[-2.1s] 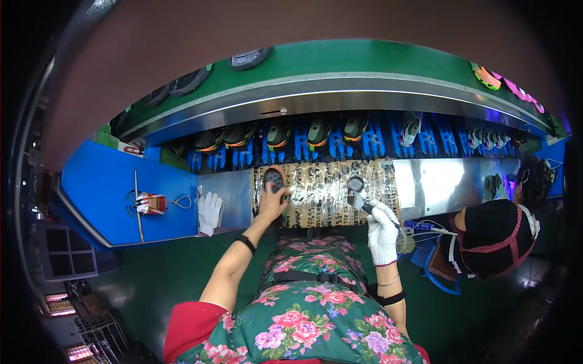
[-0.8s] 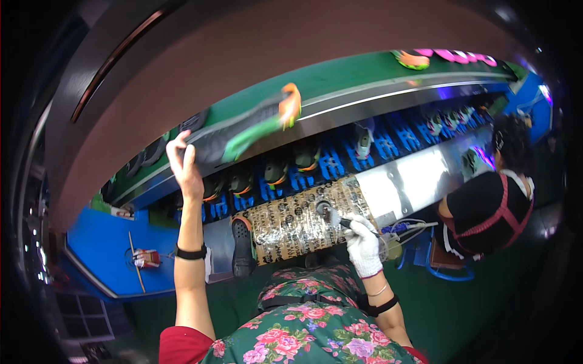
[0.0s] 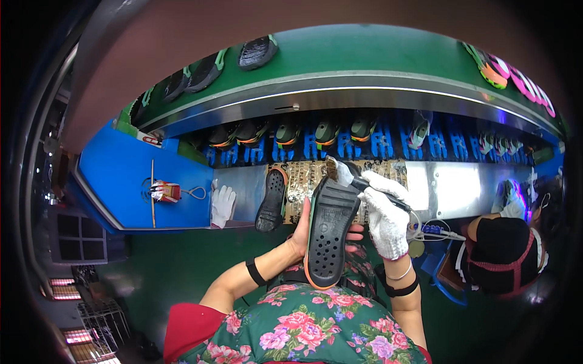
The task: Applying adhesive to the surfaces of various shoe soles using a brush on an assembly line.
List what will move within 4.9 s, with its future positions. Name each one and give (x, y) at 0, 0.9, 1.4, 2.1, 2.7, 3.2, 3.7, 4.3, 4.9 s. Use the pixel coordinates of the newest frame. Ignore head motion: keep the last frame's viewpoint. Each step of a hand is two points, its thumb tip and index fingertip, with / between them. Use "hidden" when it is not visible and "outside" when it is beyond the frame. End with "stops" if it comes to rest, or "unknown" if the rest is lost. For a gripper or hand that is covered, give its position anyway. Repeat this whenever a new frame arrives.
adhesive brush with feed tube: (359, 183) (341, 160) (319, 180) (322, 201) (328, 210) (336, 211) (341, 213) (339, 218) (351, 214)
black sole with orange and green trim: (332, 226) (333, 193) (327, 177) (321, 174) (321, 165) (313, 153) (313, 145) (320, 139) (331, 145)
left hand: (305, 194)/(355, 211) (290, 181)/(338, 172) (321, 203)/(335, 190) (284, 168)/(342, 175) (275, 153)/(345, 159) (266, 148)/(342, 156) (317, 153)/(339, 162) (320, 143)/(345, 153) (296, 133)/(354, 150)
right hand: (369, 195)/(371, 181) (342, 207)/(337, 182) (325, 216)/(314, 195) (336, 222)/(327, 213) (337, 234)/(334, 224) (344, 232)/(344, 226) (346, 232)/(349, 225) (341, 238)/(344, 231) (354, 232)/(358, 225)

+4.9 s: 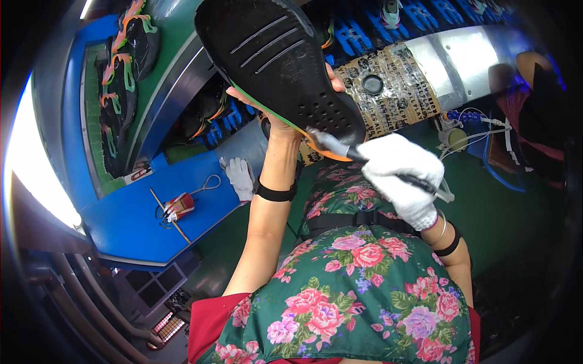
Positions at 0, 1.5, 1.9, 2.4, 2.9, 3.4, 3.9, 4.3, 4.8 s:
adhesive brush with feed tube: (352, 153) (366, 123) (342, 133) (341, 129) (281, 92) (285, 82) (284, 122) (295, 141) (310, 141)
black sole with orange and green trim: (281, 77) (350, 108) (332, 98) (311, 108) (313, 107) (321, 110) (299, 93) (278, 94) (261, 88)
left hand: (230, 92)/(315, 66) (330, 91)/(367, 99) (338, 107)/(353, 101) (285, 130)/(320, 119) (287, 123)/(329, 101) (295, 127)/(336, 105) (278, 114)/(328, 95) (253, 116)/(319, 71) (240, 113)/(317, 65)
right hand: (366, 174)/(367, 167) (381, 121)/(378, 117) (398, 167)/(348, 138) (352, 148)/(346, 125) (320, 131)/(281, 122) (321, 140)/(282, 122) (316, 158)/(292, 144) (321, 160)/(306, 152) (327, 173)/(313, 171)

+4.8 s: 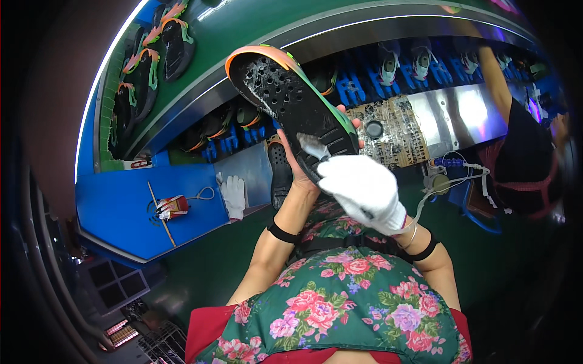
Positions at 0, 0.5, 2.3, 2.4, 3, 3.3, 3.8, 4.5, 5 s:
adhesive brush with feed tube: (328, 159) (327, 188) (368, 132) (373, 119) (377, 143) (382, 156) (399, 167) (416, 148) (426, 118)
black sole with orange and green trim: (296, 111) (296, 113) (349, 133) (348, 133) (208, 48) (215, 20) stops
black sole with orange and green trim: outside outside outside outside outside outside outside (312, 81) (402, 135)
left hand: (270, 129)/(339, 104) (267, 124)/(340, 99) (317, 133)/(352, 132) (318, 137)/(353, 136) (166, 63)/(215, 21) (279, 11)/(285, 7) outside (292, 103)/(294, 87) (337, 119)/(385, 115)
right hand: (336, 187)/(328, 182) (345, 201)/(340, 197) (376, 154)/(374, 149) (381, 140)/(377, 134) (389, 154)/(388, 141) (387, 162)/(389, 150) (405, 174)/(405, 166) (421, 161)/(424, 146) (434, 143)/(437, 131)

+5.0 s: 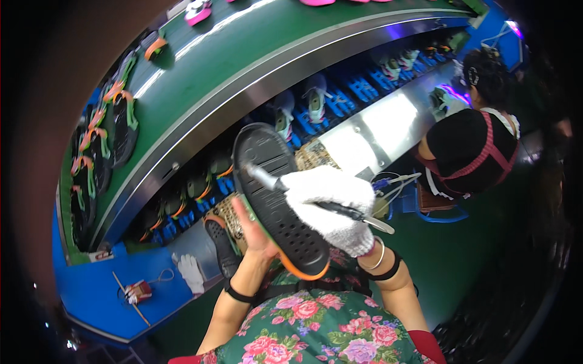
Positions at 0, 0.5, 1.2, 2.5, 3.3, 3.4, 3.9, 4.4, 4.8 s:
adhesive brush with feed tube: (281, 186) (267, 189) (260, 211) (284, 237) (296, 235) (299, 233) (299, 234) (313, 233) (305, 253)
black sole with orange and green trim: (278, 202) (291, 195) (268, 196) (254, 181) (246, 169) (247, 168) (256, 163) (273, 167) (302, 183)
left hand: (231, 199)/(275, 180) (246, 202)/(295, 186) (246, 204)/(287, 194) (206, 185)/(281, 171) (204, 186)/(275, 170) (204, 185)/(276, 169) (203, 185)/(282, 166) (214, 171)/(292, 155) (247, 152)/(317, 156)
right hand: (298, 205)/(295, 194) (288, 219)/(273, 206) (280, 230)/(268, 216) (302, 252)/(297, 246) (312, 249)/(308, 244) (313, 249)/(310, 243) (310, 259)/(309, 254) (325, 248)/(324, 244) (321, 272)/(313, 268)

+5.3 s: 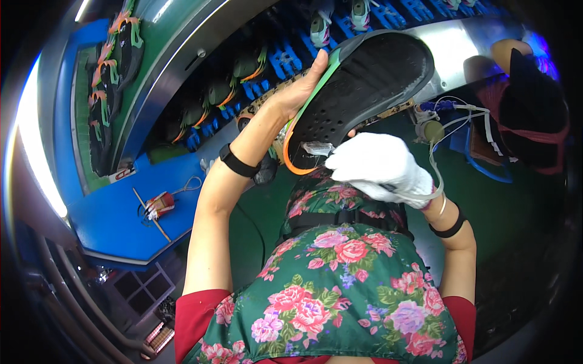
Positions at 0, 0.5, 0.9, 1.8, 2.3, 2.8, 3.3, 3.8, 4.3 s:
adhesive brush with feed tube: (333, 151) (365, 119) (362, 142) (340, 94) (342, 75) (301, 107) (317, 105) (306, 153) (303, 158)
black sole with orange and green trim: (355, 96) (336, 115) (328, 99) (347, 111) (324, 93) (302, 65) (283, 52) (278, 57) (289, 63)
left hand: (313, 53)/(354, 76) (315, 104)/(339, 107) (290, 103)/(325, 98) (307, 121)/(354, 118) (286, 106)/(334, 97) (266, 82)/(337, 60) (257, 71)/(320, 41) (246, 74)/(314, 38) (236, 73)/(317, 45)
right hand: (346, 188)/(337, 185) (370, 138)/(366, 128) (367, 168)/(367, 157) (361, 137)/(344, 114) (356, 122)/(346, 106) (325, 137)/(314, 125) (327, 149)/(315, 136) (328, 169)/(321, 163) (318, 182)/(310, 178)

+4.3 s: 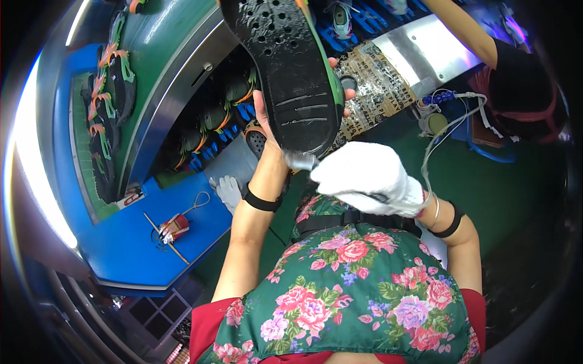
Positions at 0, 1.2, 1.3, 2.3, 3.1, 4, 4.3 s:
adhesive brush with feed tube: (318, 167) (324, 101) (322, 122) (369, 127) (394, 122) (402, 76) (384, 71)
black sole with orange and green trim: (291, 73) (306, 100) (301, 95) (116, 46) stops
white and pink sole: hidden hidden hidden hidden hidden (256, 11) (289, 37)
left hand: (240, 89)/(315, 52) (277, 113)/(320, 97) (270, 113)/(309, 93) (166, 40)/(195, 11) outside (272, 35)/(265, 23) (290, 59)/(293, 42)
right hand: (335, 188)/(327, 185) (349, 122)/(338, 115) (344, 142)/(337, 135) (374, 130)/(370, 120) (397, 127)/(397, 116) (422, 95)/(421, 79) (408, 95)/(409, 76)

